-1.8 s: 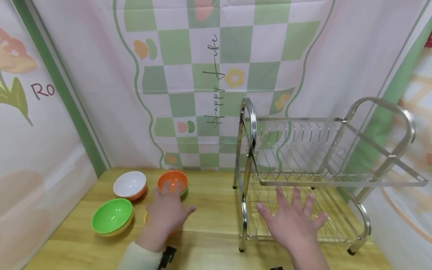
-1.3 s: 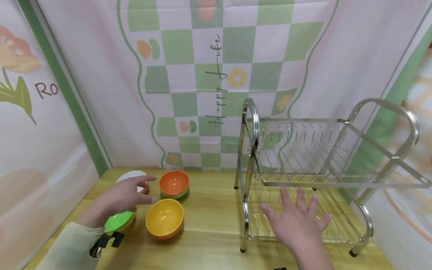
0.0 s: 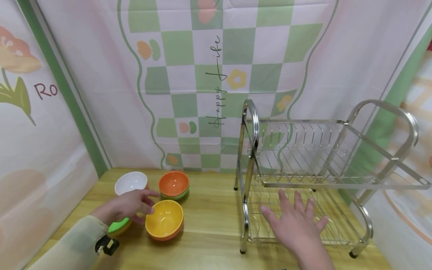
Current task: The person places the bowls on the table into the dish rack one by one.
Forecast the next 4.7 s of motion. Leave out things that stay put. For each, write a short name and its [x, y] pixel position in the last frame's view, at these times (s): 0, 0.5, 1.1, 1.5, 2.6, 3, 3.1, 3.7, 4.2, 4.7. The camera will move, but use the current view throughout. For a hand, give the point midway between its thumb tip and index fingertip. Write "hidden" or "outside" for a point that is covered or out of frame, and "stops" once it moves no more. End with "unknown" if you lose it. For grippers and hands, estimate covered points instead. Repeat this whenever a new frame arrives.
yellow plastic bowl: [165, 218] [165, 218] [166, 218] [166, 217] [168, 209] [169, 206] [171, 205] [183, 210] [194, 215] [206, 216]
left hand: [165, 204] [166, 207] [165, 208] [164, 208] [162, 200] [162, 197] [163, 197] [172, 202] [180, 206] [189, 207]
right hand: [281, 196] [280, 198] [280, 198] [282, 198] [284, 198] [286, 196] [288, 194] [295, 190] [284, 195] [272, 202]

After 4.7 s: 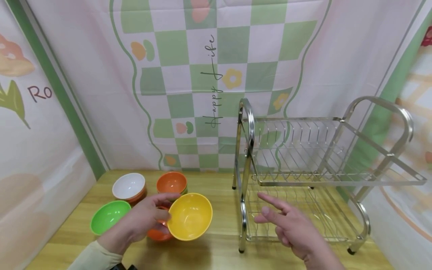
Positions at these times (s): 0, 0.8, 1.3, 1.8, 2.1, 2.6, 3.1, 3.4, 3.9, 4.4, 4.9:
yellow plastic bowl: [190, 217] [203, 221] [212, 223] [217, 225] [219, 226] [218, 226] [221, 226] [233, 225] [270, 218] [289, 207] [289, 203]
left hand: [186, 207] [199, 209] [207, 211] [212, 213] [213, 213] [212, 213] [216, 213] [220, 203] [229, 201] [250, 205] [254, 205]
right hand: [270, 201] [254, 209] [250, 210] [244, 211] [243, 213] [242, 213] [245, 213] [257, 212] [295, 207] [317, 200] [316, 199]

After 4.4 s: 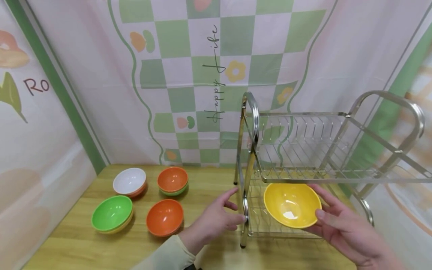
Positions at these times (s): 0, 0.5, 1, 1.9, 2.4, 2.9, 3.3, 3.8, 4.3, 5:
yellow plastic bowl: [292, 204] [293, 200] [289, 192] [265, 181] [260, 183] stops
right hand: [321, 198] [321, 196] [313, 186] [270, 171] [264, 172] [260, 174] [260, 172] [261, 171] [260, 172] [279, 166]

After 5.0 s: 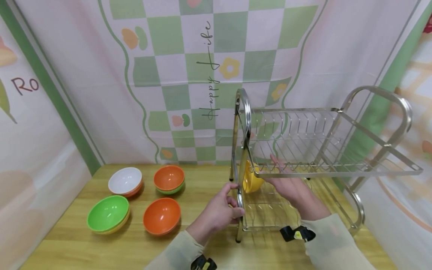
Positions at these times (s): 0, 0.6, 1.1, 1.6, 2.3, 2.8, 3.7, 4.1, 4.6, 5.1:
left hand: [253, 199] [252, 198] [252, 198] [251, 198] [242, 195] [220, 194] [203, 188] [198, 187] unknown
right hand: [274, 162] [277, 174] [277, 176] [275, 177] [272, 177] [266, 179] [254, 183] [248, 184] [248, 186] [247, 189]

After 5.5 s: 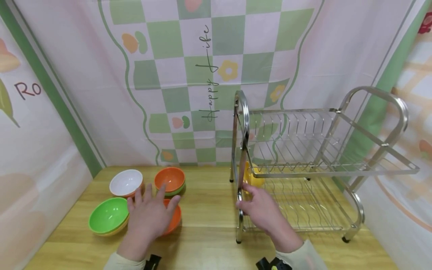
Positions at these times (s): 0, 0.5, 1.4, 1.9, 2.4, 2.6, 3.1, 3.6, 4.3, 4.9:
left hand: [180, 187] [169, 189] [165, 194] [166, 201] [167, 209] [166, 211] [165, 215] stops

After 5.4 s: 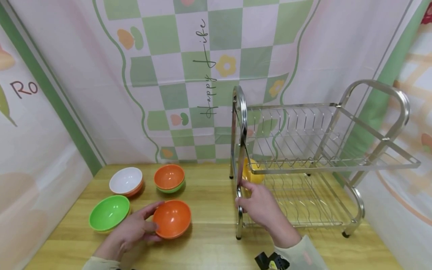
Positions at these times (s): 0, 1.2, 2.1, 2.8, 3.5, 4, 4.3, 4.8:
orange plastic bowl: [172, 219] [179, 220] [192, 224] [199, 228] [200, 221] [203, 222] [205, 221] [208, 220]
left hand: [170, 215] [177, 216] [189, 216] [196, 219] [197, 214] [199, 214] [201, 213] [204, 212]
right hand: [245, 189] [245, 189] [245, 189] [246, 190] [244, 195] [235, 201] [233, 204] [231, 204]

